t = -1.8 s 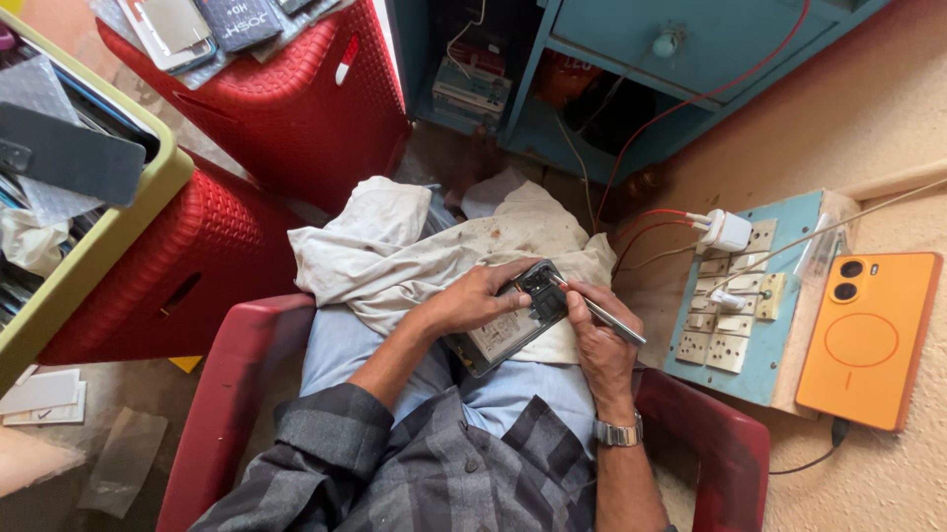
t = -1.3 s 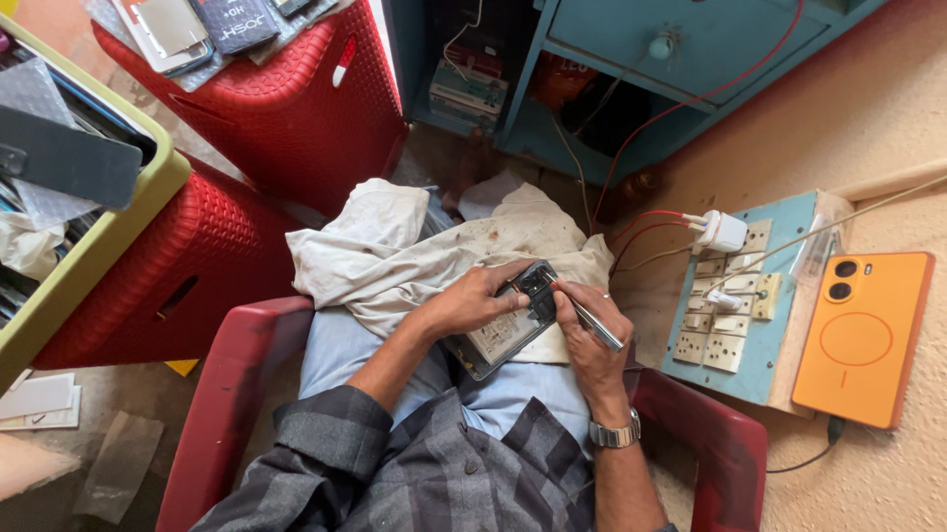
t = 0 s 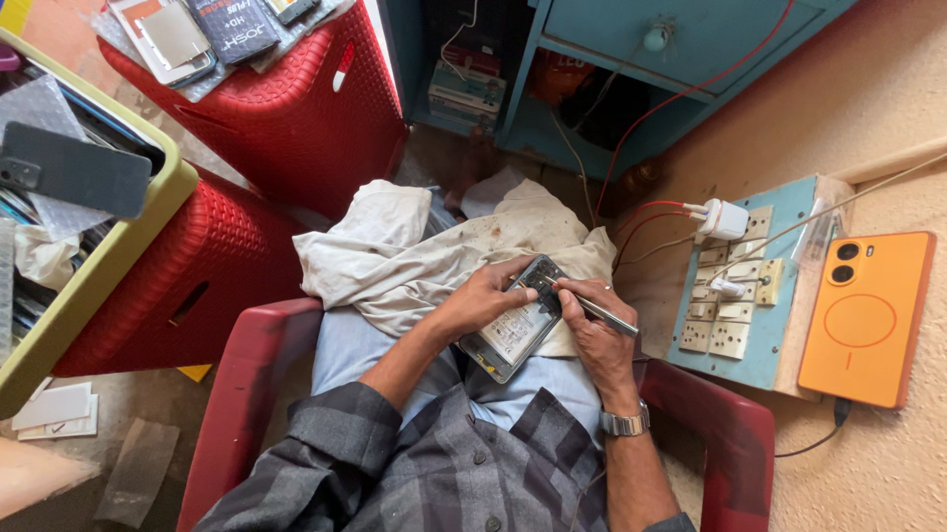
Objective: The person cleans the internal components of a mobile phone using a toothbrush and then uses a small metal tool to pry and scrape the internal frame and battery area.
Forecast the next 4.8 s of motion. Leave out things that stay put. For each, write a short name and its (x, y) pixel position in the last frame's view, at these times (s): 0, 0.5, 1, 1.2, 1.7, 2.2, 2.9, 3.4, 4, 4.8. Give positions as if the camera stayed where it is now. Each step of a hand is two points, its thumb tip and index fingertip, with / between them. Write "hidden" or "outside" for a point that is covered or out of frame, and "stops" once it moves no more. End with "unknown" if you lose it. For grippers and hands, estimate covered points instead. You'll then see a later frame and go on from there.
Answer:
opened smartphone with exposed battery: (518, 321) (528, 324) (528, 323) (528, 324) (529, 325) (533, 335) (528, 321) stops
slim metal tweezers tool: (595, 309) (588, 314) (581, 316) (578, 315) (582, 322) (566, 336) (586, 318) (588, 307) stops
right hand: (561, 295)/(561, 282) (556, 301)/(557, 285) (551, 299)/(554, 281) (550, 295)/(554, 277) (552, 298)/(555, 282) (542, 318)/(548, 299) (557, 298)/(561, 283) (559, 288)/(561, 271) (559, 288)/(562, 270) (557, 292)/(557, 279)

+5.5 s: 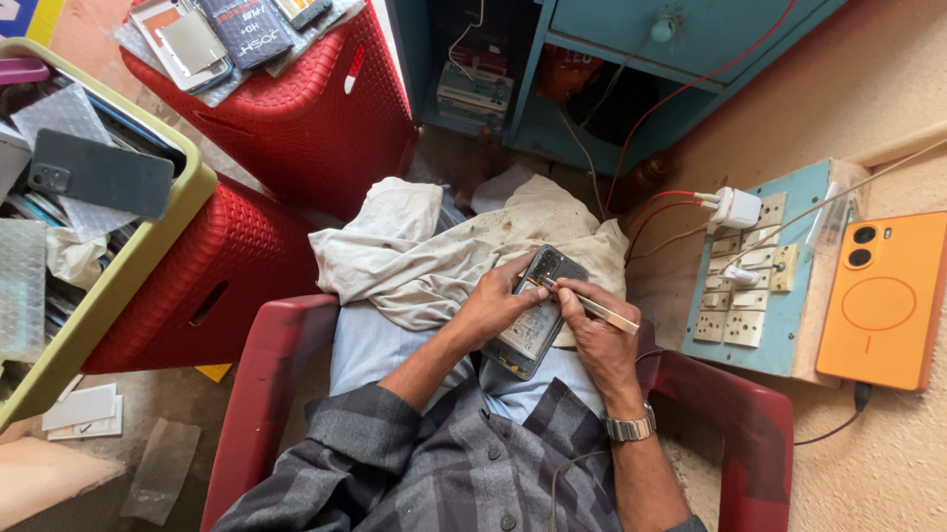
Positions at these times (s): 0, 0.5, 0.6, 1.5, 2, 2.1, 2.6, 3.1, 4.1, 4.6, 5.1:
slim metal tweezers tool: (596, 307) (596, 307) (597, 307) (599, 309) (603, 306) (604, 303) (596, 304) (599, 305) (593, 315) (583, 320) (646, 289)
left hand: (546, 294)/(543, 252) (545, 295)/(543, 254) (547, 294)/(545, 252) (544, 293)/(535, 240) (545, 296)/(541, 240) (546, 295)/(542, 238) (548, 297)/(540, 241) (548, 300)/(538, 242) (548, 298)/(539, 242) (548, 298)/(540, 240) (537, 289)/(526, 242)
right hand: (564, 290)/(562, 279) (564, 290)/(564, 279) (566, 288)/(565, 278) (569, 289)/(567, 276) (572, 285)/(567, 280) (576, 285)/(567, 281) (566, 283)/(567, 278) (568, 282)/(567, 278) (565, 289)/(568, 282) (552, 292)/(561, 284) (627, 265)/(610, 260)

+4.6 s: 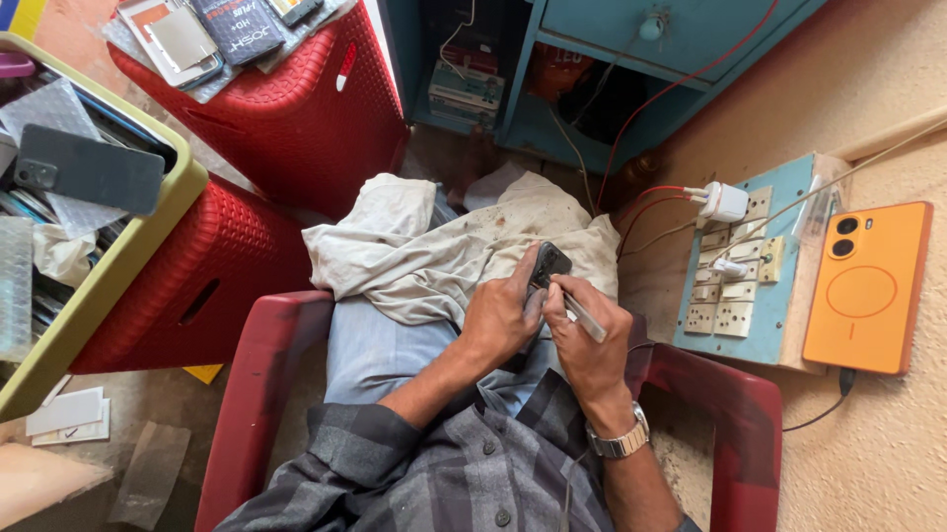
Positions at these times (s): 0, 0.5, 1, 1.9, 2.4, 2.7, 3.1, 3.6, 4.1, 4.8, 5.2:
opened smartphone with exposed battery: (537, 300) (526, 299) (491, 274) (479, 234) (448, 235) (439, 247) (430, 270) (427, 290) (434, 305) (430, 302) (438, 304)
slim metal tweezers tool: (579, 312) (639, 282) outside hidden hidden hidden hidden hidden hidden hidden hidden
blue and white toothbrush: hidden hidden outside (586, 98) (490, 241) (501, 225) (505, 218) (508, 230) (514, 245) (518, 250) (507, 229)
left hand: (543, 292)/(534, 236) (531, 284)/(521, 238) (490, 261)/(492, 230) (469, 227)/(485, 186) (380, 185)/(452, 156) (354, 198)/(423, 151) (345, 211)/(428, 167) (346, 219)/(434, 184) (360, 223)/(454, 209) (362, 230)/(452, 226) (372, 238)/(462, 242)
right hand: (548, 285)/(556, 277) (619, 258)/(603, 254) outside unknown

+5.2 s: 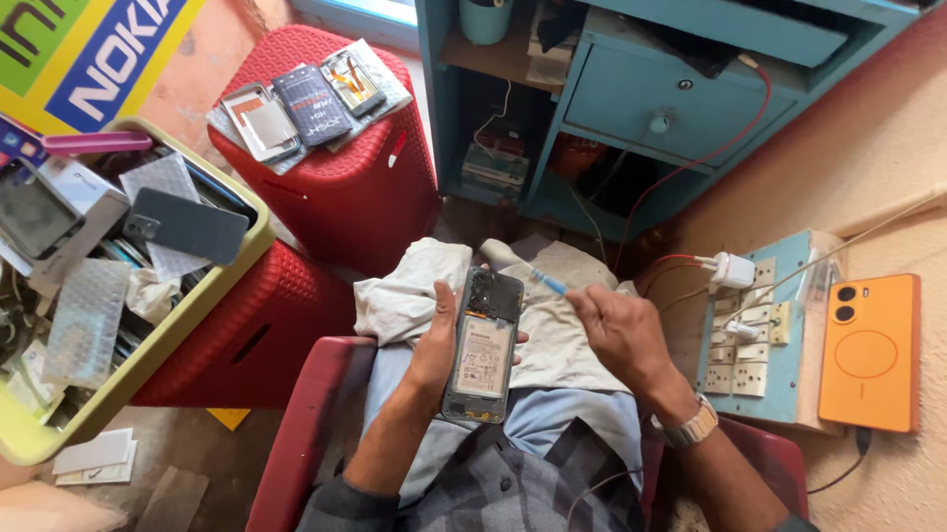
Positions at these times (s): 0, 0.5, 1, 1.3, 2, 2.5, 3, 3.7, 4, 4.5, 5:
opened smartphone with exposed battery: (484, 346) (478, 350) (479, 351) (479, 345) (479, 333) (481, 320) (475, 303) (411, 236) (410, 241) (412, 261) (426, 267)
blue and white toothbrush: (547, 282) (563, 302) (531, 324) (562, 285) (502, 352) (525, 294) (485, 302) (528, 308) (538, 299) (546, 303) (552, 295)
left hand: (433, 284)/(505, 293) (421, 284)/(502, 285) (423, 280)/(505, 288) (423, 282)/(502, 289) (425, 293)/(491, 273) (423, 286)/(477, 256) (415, 274)/(467, 236) (335, 216)/(396, 170) (330, 220)/(393, 175) (333, 238)/(397, 199) (353, 240)/(425, 210)
right hand: (564, 309)/(579, 324) (585, 311)/(596, 321) (579, 314)/(578, 324) (594, 310)/(595, 338) (531, 371)/(536, 380) (546, 330)/(545, 344) (512, 326)/(516, 347) (547, 344)/(540, 352) (559, 332)/(554, 349) (568, 330)/(568, 349) (578, 321)/(569, 354)

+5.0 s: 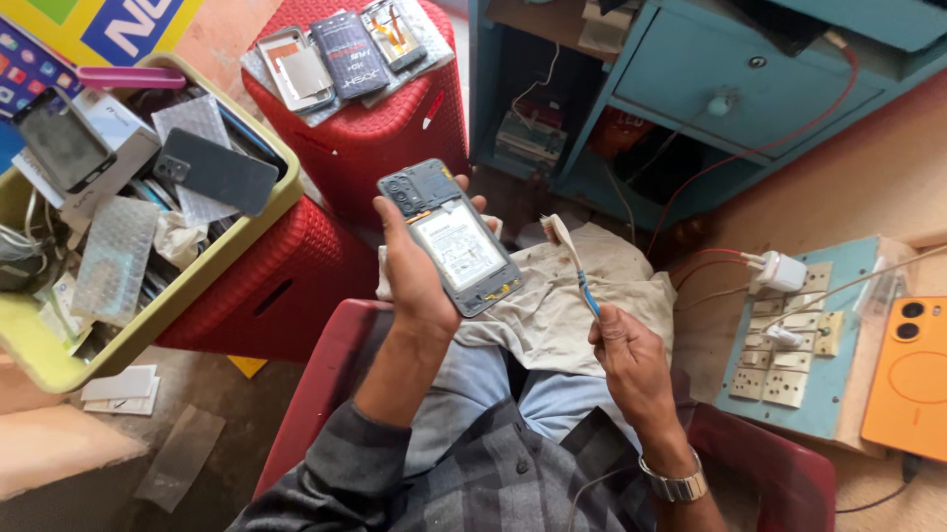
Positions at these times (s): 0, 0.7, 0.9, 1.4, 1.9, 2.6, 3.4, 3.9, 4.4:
opened smartphone with exposed battery: (450, 238) (459, 243) (461, 244) (463, 242) (457, 241) (477, 305) (497, 307) (493, 317) (489, 327)
blue and white toothbrush: (582, 279) (588, 287) (587, 288) hidden hidden outside hidden hidden hidden
left hand: (375, 201)/(454, 176) (386, 205)/(457, 182) (387, 206)/(457, 181) (389, 202)/(457, 178) (390, 203)/(458, 183) (450, 256)/(503, 264) (453, 249)/(525, 251) (445, 256)/(525, 260) (461, 273)/(521, 271)
right hand: (607, 310)/(592, 343) (603, 325)/(591, 353) (603, 326)/(588, 355) (571, 347)/(561, 345) (629, 308)/(618, 285) outside (740, 69)/(754, 63) (760, 55)/(766, 54) (790, 120)/(778, 119)

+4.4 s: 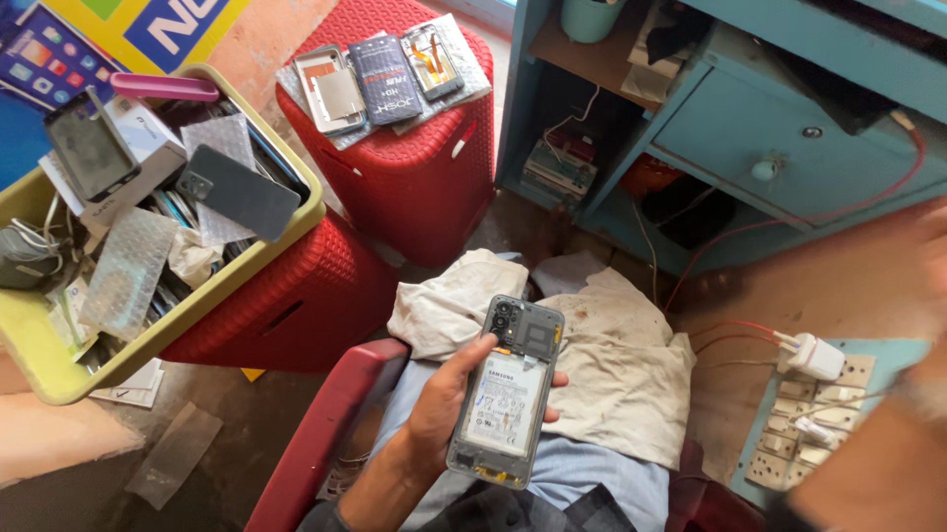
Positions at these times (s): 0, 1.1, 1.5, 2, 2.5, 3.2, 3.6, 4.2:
opened smartphone with exposed battery: (506, 392) (579, 393) stops
slim metal tweezers tool: hidden (650, 371) (621, 373) (605, 378) stops
left hand: (484, 332)/(545, 335) (569, 374)/(569, 353) stops
right hand: (855, 229)/(841, 224) (609, 353)/(601, 337) (597, 352)/(593, 333) (586, 362)/(583, 342) stops

